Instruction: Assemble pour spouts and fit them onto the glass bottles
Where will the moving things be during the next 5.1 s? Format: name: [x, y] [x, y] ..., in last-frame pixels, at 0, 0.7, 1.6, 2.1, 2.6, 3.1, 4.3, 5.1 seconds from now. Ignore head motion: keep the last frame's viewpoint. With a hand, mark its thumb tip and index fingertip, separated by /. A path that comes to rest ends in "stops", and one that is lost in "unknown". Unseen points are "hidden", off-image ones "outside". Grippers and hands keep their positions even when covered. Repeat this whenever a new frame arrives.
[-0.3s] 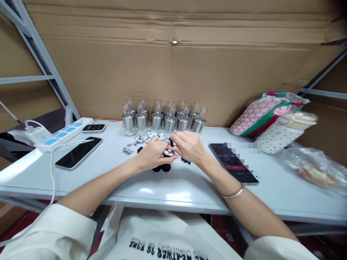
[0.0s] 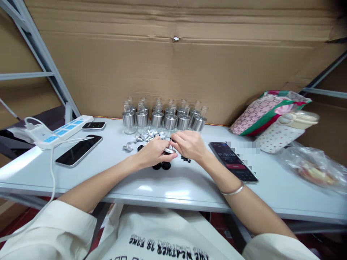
silver metal pour spout: [169, 149] [157, 137] [165, 148] [169, 150] [165, 145] stops
small black spout tip cap: [176, 140] [184, 140] hidden hidden hidden hidden hidden hidden
left hand: [178, 154]/[165, 155] [165, 144]/[156, 142] [170, 159]/[158, 152] [171, 158]/[161, 153] [166, 152]/[163, 145] [168, 153]/[161, 147] stops
right hand: [168, 142]/[173, 144] [185, 137]/[188, 143] [168, 136]/[168, 141] [170, 137]/[177, 145] [173, 136]/[182, 145] [187, 146]/[186, 147] [192, 154]/[188, 154] [192, 152]/[186, 154]

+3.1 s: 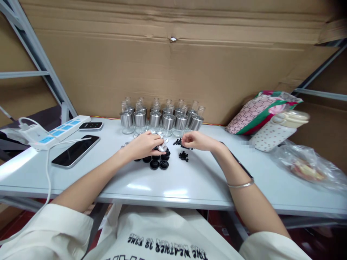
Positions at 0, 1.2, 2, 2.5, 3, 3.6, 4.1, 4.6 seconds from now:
silver metal pour spout: [162, 147] [162, 147] [163, 146] [163, 147] [164, 146] [163, 142] [161, 140] [166, 137]
left hand: [165, 153]/[159, 147] [165, 153]/[159, 147] [165, 153]/[159, 147] [165, 153]/[158, 148] [167, 154]/[158, 148] [166, 150]/[158, 146] [169, 146]/[159, 144] [167, 142]/[160, 138]
right hand: [184, 146]/[184, 147] [190, 153]/[186, 154] [189, 152]/[184, 154] [179, 150]/[184, 151] [181, 150]/[181, 154] [170, 138]/[172, 143] [162, 146]/[163, 140] [170, 131]/[171, 137]

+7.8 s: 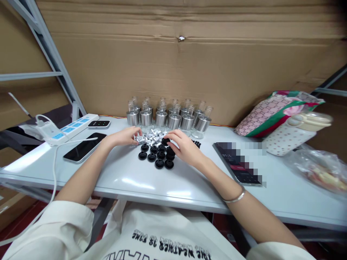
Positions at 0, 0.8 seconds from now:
left hand: [138, 144]/[140, 137] [146, 136]/[144, 138]
right hand: [169, 142]/[163, 140] [163, 151]/[162, 153]

